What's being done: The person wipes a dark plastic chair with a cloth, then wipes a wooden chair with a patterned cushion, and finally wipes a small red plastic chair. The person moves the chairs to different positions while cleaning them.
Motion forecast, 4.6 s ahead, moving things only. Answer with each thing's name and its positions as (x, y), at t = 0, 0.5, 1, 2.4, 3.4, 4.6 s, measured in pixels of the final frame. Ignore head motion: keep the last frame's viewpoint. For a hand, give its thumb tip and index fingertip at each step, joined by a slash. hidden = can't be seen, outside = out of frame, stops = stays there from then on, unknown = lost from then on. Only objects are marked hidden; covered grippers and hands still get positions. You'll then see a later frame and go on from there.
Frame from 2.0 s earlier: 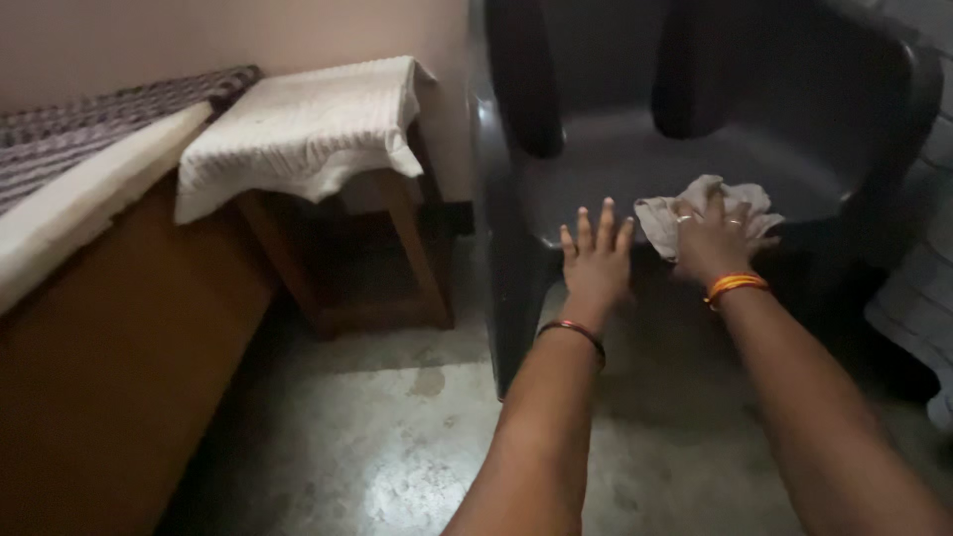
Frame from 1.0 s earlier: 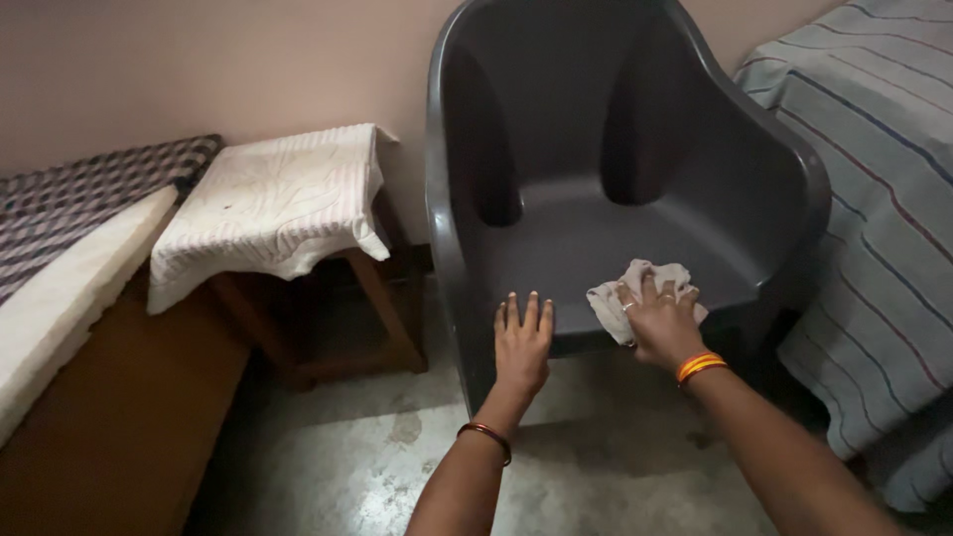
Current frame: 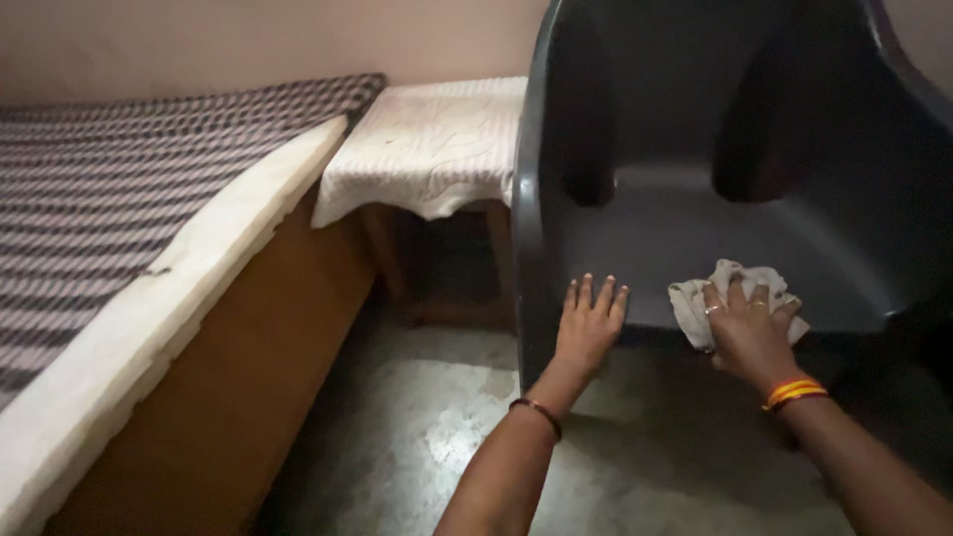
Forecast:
dark plastic armchair: (700, 208) (682, 214) (686, 214) (743, 206) (723, 177) (730, 196)
light grey wiping cloth: (733, 304) (729, 313) (733, 306) (940, 324) outside outside
left hand: (606, 319)/(623, 283) (610, 317)/(622, 291) (614, 321)/(627, 283) (705, 274)/(743, 213) (596, 189)/(593, 127) (591, 182)/(572, 122)
right hand: (721, 360)/(710, 285) (713, 371)/(706, 291) (711, 362)/(712, 288) (919, 374)/(942, 299) (942, 205)/outside outside

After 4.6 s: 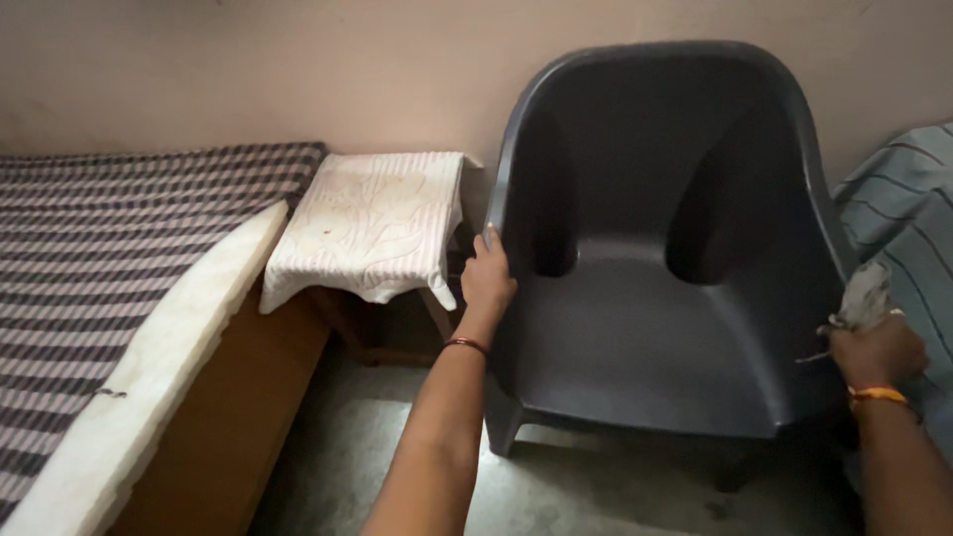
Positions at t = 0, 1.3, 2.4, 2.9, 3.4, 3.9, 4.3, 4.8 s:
light grey wiping cloth: (864, 301) (846, 297) (624, 354) (631, 351) (647, 414) (755, 459) (749, 457) (754, 446)
left hand: (508, 286)/(488, 228) (531, 274)/(515, 242) (558, 309)/(539, 252) (564, 289)/(531, 249) (572, 294)/(530, 257) (576, 286)/(539, 251) (578, 291)/(546, 249) (576, 288)/(551, 230)
right hand: (832, 331)/(879, 335) (840, 330)/(884, 284) (586, 379)/(602, 350) (601, 375)/(613, 358) (659, 430)/(656, 417) (763, 491)/(763, 469) (767, 485)/(765, 466) (770, 484)/(779, 438)

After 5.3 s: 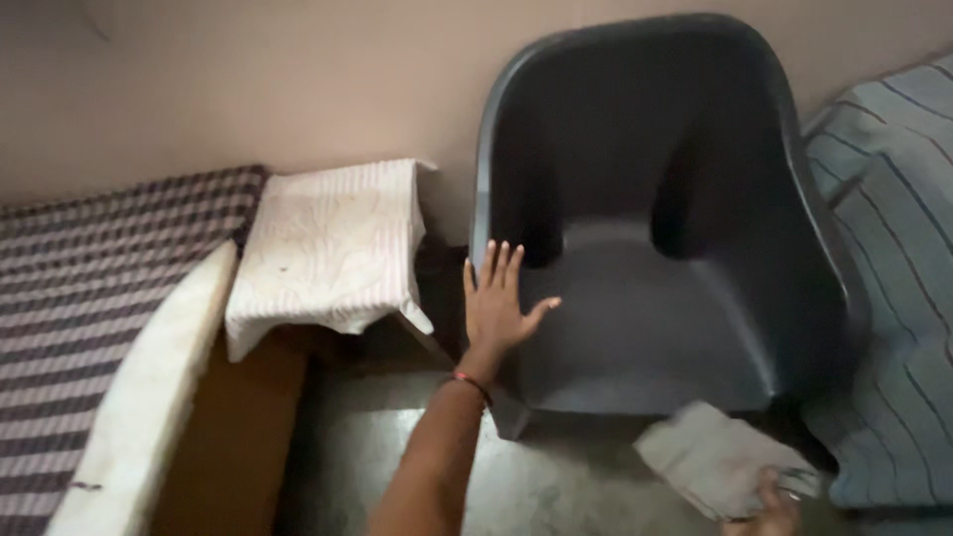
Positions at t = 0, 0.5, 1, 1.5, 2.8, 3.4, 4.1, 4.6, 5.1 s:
light grey wiping cloth: (721, 459) (827, 259) (685, 37) (474, 231) (794, 260) (510, 354) (690, 352) (589, 410) outside
left hand: (557, 297)/(515, 243) (547, 291)/(496, 233) (548, 296)/(498, 239) (531, 284)/(465, 234) (525, 259)/(468, 228) (434, 291)/(419, 289) (555, 350)/(524, 303) (589, 395)/(552, 361) outside
right hand: (746, 451)/(753, 454) (823, 268)/(854, 264) (654, 114)/(668, 96) (470, 257)/(459, 242) (783, 210)/(793, 196) (506, 392)/(506, 376) (674, 389)/(676, 359) (596, 432)/(597, 432) outside

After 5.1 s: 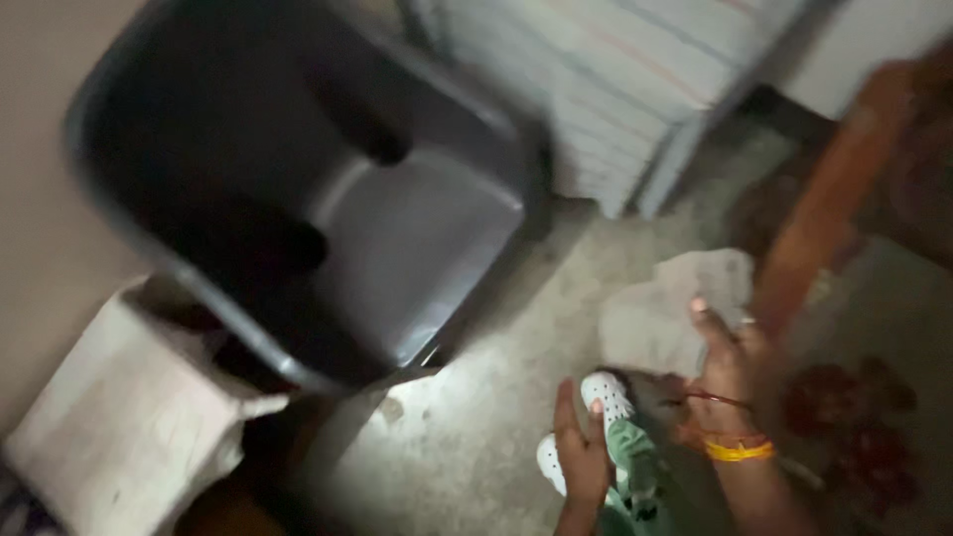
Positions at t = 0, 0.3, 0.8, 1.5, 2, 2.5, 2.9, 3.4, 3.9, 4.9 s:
light grey wiping cloth: (677, 313) (736, 351) (765, 301) outside outside outside outside outside outside outside
wooden armchair with floral cushions: (856, 357) (856, 357) (856, 357) (856, 357) (856, 357) (856, 357) (856, 357) (856, 357) (931, 347) outside
left hand: (595, 403)/(565, 383) (707, 353)/(672, 324) (745, 353)/(724, 305) (770, 365)/(763, 309) (798, 359)/(781, 301) (793, 336)/(765, 280) (768, 346)/(788, 303) outside outside outside
right hand: (703, 315)/(694, 310) (682, 375)/(699, 342) (750, 346)/(758, 314) outside outside outside outside outside outside outside

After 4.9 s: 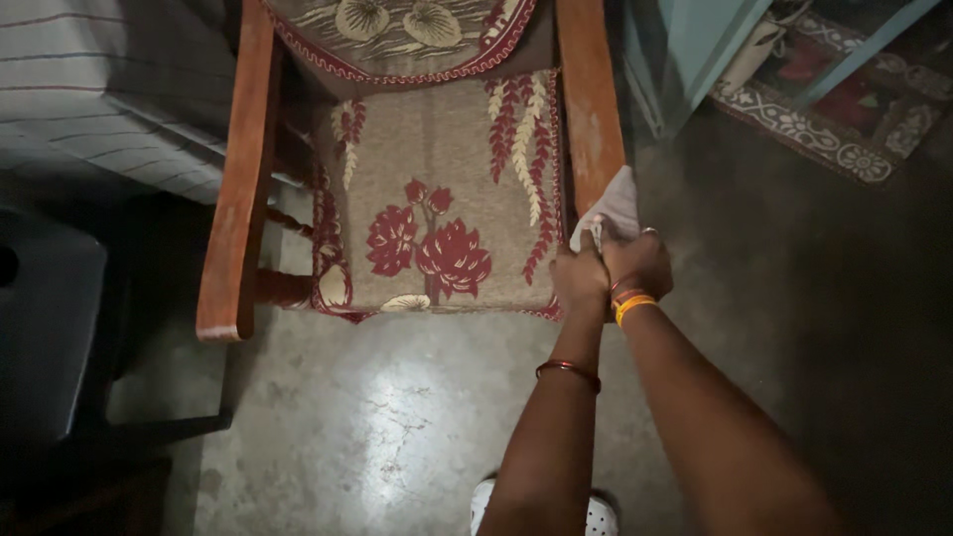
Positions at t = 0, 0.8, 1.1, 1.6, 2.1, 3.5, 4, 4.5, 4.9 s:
light grey wiping cloth: (608, 211) (601, 199) (577, 232) (568, 302) (618, 470) (550, 520) outside (564, 530) (605, 527)
wooden armchair with floral cushions: (432, 164) (444, 183) (435, 200) (440, 257) (499, 402) (427, 525) (434, 519) (450, 505) (447, 480)
left hand: (585, 232)/(572, 254) (584, 210)/(580, 251) (553, 247)/(550, 279) (547, 322)/(539, 343) (603, 528)/(582, 529) outside outside outside (531, 514)/(534, 516)
right hand: (597, 224)/(635, 241) (600, 201)/(620, 222) (570, 234)/(588, 253) (565, 305)/(579, 322) (614, 482)/(620, 504) (556, 511)/(544, 489) outside/(527, 518) (563, 518)/(542, 507) (540, 504)/(542, 479)

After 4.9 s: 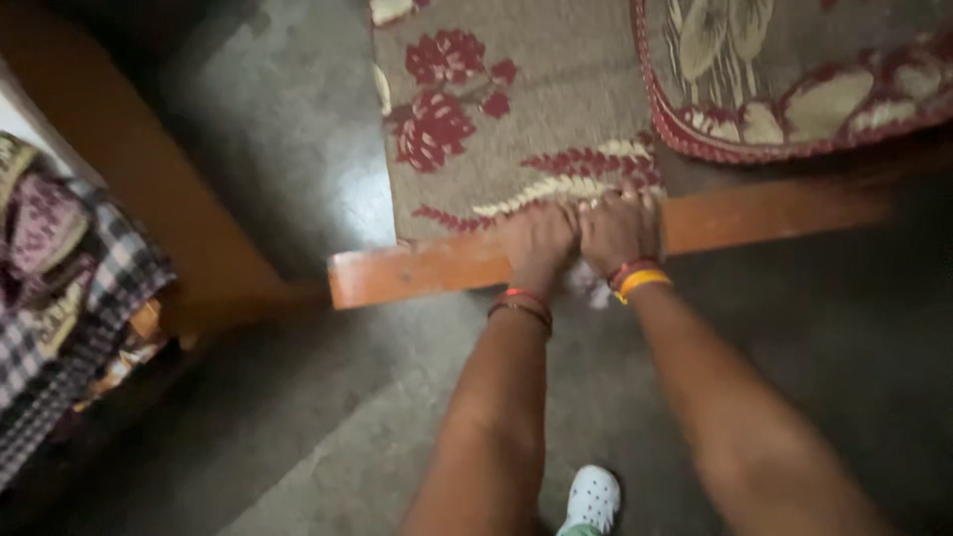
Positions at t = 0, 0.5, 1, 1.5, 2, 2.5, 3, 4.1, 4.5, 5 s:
light grey wiping cloth: (591, 278) (581, 269) (597, 247) (600, 230) (654, 328) (656, 374) (673, 474) outside (716, 509) outside
wooden armchair with floral cushions: (573, 104) (569, 89) (565, 103) (552, 113) (586, 141) (603, 169) (601, 247) (621, 350) (632, 321) (632, 321)
left hand: (573, 204)/(559, 221) (563, 198)/(554, 219) (560, 205)/(553, 206) (565, 181)/(556, 188) (621, 285)/(607, 290) (625, 325)/(612, 330) (650, 446)/(632, 441) outside outside outside
right hand: (585, 208)/(599, 206) (575, 198)/(590, 205) (569, 185)/(590, 189) (576, 173)/(595, 176) (631, 268)/(645, 267) (637, 319)/(655, 320) (660, 421)/(676, 416) outside (731, 527)/(720, 515) outside

